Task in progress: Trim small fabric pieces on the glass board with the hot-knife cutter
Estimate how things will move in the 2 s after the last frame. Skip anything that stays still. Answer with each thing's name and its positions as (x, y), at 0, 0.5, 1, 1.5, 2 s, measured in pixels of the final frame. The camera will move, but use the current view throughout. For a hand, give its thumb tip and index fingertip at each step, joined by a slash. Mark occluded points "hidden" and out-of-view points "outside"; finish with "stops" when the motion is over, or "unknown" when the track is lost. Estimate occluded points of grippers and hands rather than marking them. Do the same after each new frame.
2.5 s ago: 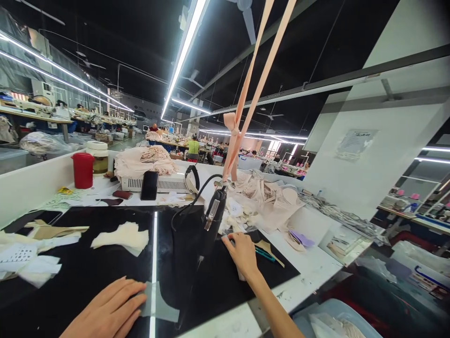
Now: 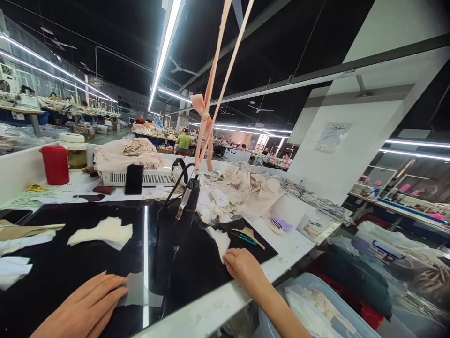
right hand: (221, 263)/(224, 265) (229, 259)/(222, 265) (229, 260)/(219, 259) (229, 260)/(219, 259) (227, 259)/(221, 253)

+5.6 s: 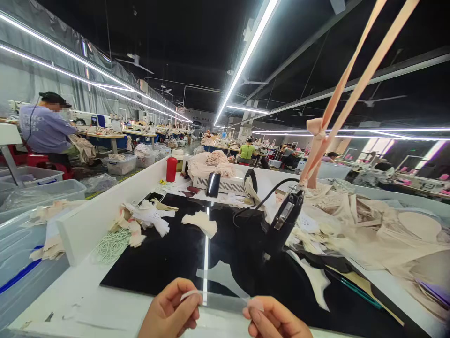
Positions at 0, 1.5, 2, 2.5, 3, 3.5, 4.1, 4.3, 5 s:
sheer grey-white fabric piece: hidden hidden outside outside outside outside outside outside (222, 288)

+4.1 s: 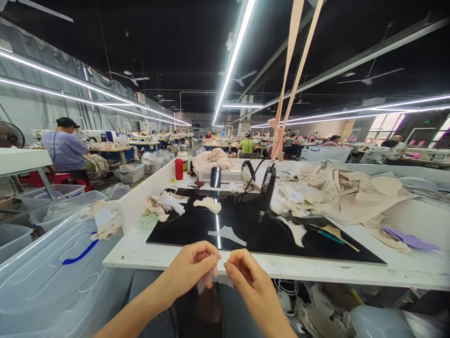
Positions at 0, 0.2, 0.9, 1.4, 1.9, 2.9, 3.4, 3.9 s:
sheer grey-white fabric piece: (217, 275) (216, 272) (227, 236) (231, 235) (230, 237) (229, 232) (230, 231) (234, 233)
left hand: (224, 256)/(221, 261) (220, 256)/(218, 260) (222, 231)/(220, 228) (225, 233)/(225, 235) (224, 235)/(222, 238) (226, 225)/(227, 232) (232, 231)/(233, 233) (234, 233)/(234, 235)
right hand: (226, 262)/(227, 270) (224, 263)/(224, 269) (232, 235)/(229, 235) (237, 234)/(233, 233) (237, 235)/(232, 237) stops

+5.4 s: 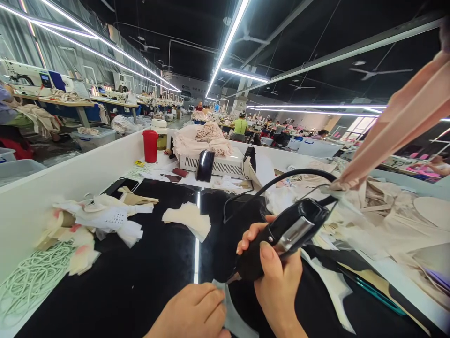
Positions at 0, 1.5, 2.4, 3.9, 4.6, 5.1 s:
black hot-knife cutter: (283, 237) (272, 237) (267, 236) (350, 293) (357, 305) (319, 285)
sheer grey-white fabric piece: (230, 312) (231, 313) (231, 314) (230, 310) (232, 313) (218, 307)
sheer grey-white fabric piece: (230, 312) (231, 313) (231, 314) (230, 310) (232, 313) (218, 307)
left hand: (234, 326)/(222, 311) (232, 321)/(223, 308) (234, 324)/(224, 307) (232, 337)/(230, 315) (237, 337)/(232, 313) (191, 281)/(204, 279)
right hand: (260, 238)/(266, 222) (251, 233)/(258, 221) (248, 232)/(256, 219) (319, 287)/(315, 261) (329, 305)/(320, 269) (274, 276)/(284, 259)

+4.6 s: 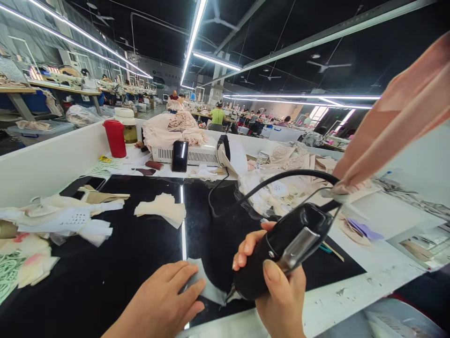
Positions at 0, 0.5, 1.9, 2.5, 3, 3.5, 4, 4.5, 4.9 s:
black hot-knife cutter: (285, 249) (257, 237) (196, 229) (195, 228) (196, 233) (216, 227) (238, 228) (231, 224) (228, 225)
sheer grey-white fabric piece: (204, 283) (191, 281) (178, 289) (175, 289) (174, 292) (185, 291) (184, 297) (188, 294) (184, 295)
sheer grey-white fabric piece: (204, 283) (191, 281) (178, 289) (175, 289) (174, 292) (185, 291) (184, 297) (188, 294) (184, 295)
left hand: (206, 300)/(205, 283) (165, 265)/(178, 261) (138, 291)/(157, 293) (135, 296)/(159, 303) (132, 292)/(153, 297) (136, 296)/(161, 303) (158, 288)/(179, 286) (168, 335)/(186, 280) outside/(187, 279)
right hand: (267, 254)/(265, 230) (227, 242)/(238, 227) (172, 233)/(187, 217) (172, 234)/(186, 217) (173, 238)/(185, 220) (192, 230)/(204, 215) (214, 229)/(224, 216) (205, 229)/(216, 212) (202, 229)/(212, 214)

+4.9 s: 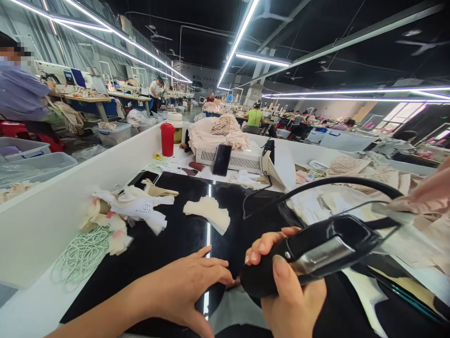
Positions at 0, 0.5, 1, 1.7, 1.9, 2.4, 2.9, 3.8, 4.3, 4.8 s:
black hot-knife cutter: (311, 254) (313, 268) (306, 283) (339, 261) (326, 256) (319, 256) (323, 268) (355, 285) (344, 271) (332, 270)
sheer grey-white fabric piece: (236, 309) (233, 317) (223, 319) (224, 282) (227, 285) (226, 291) (226, 290) (234, 284) (237, 291) (237, 293)
sheer grey-white fabric piece: (236, 309) (233, 317) (223, 319) (224, 282) (227, 285) (226, 291) (226, 290) (234, 284) (237, 291) (237, 293)
left hand: outside/(237, 292) outside/(239, 290) outside/(242, 289) (198, 251)/(205, 259) (215, 284)/(227, 269) outside/(236, 282) outside/(238, 283) (222, 305)/(234, 288) (227, 308)/(239, 322) (226, 310)/(239, 318)
right hand: (274, 249)/(282, 233) (274, 265)/(282, 243) (270, 283)/(273, 253) (304, 252)/(311, 236) (294, 250)/(301, 234) (283, 250)/(295, 237) (287, 261)/(294, 245) (313, 278)/(317, 256) (307, 260)/(318, 245) (291, 260)/(303, 245)

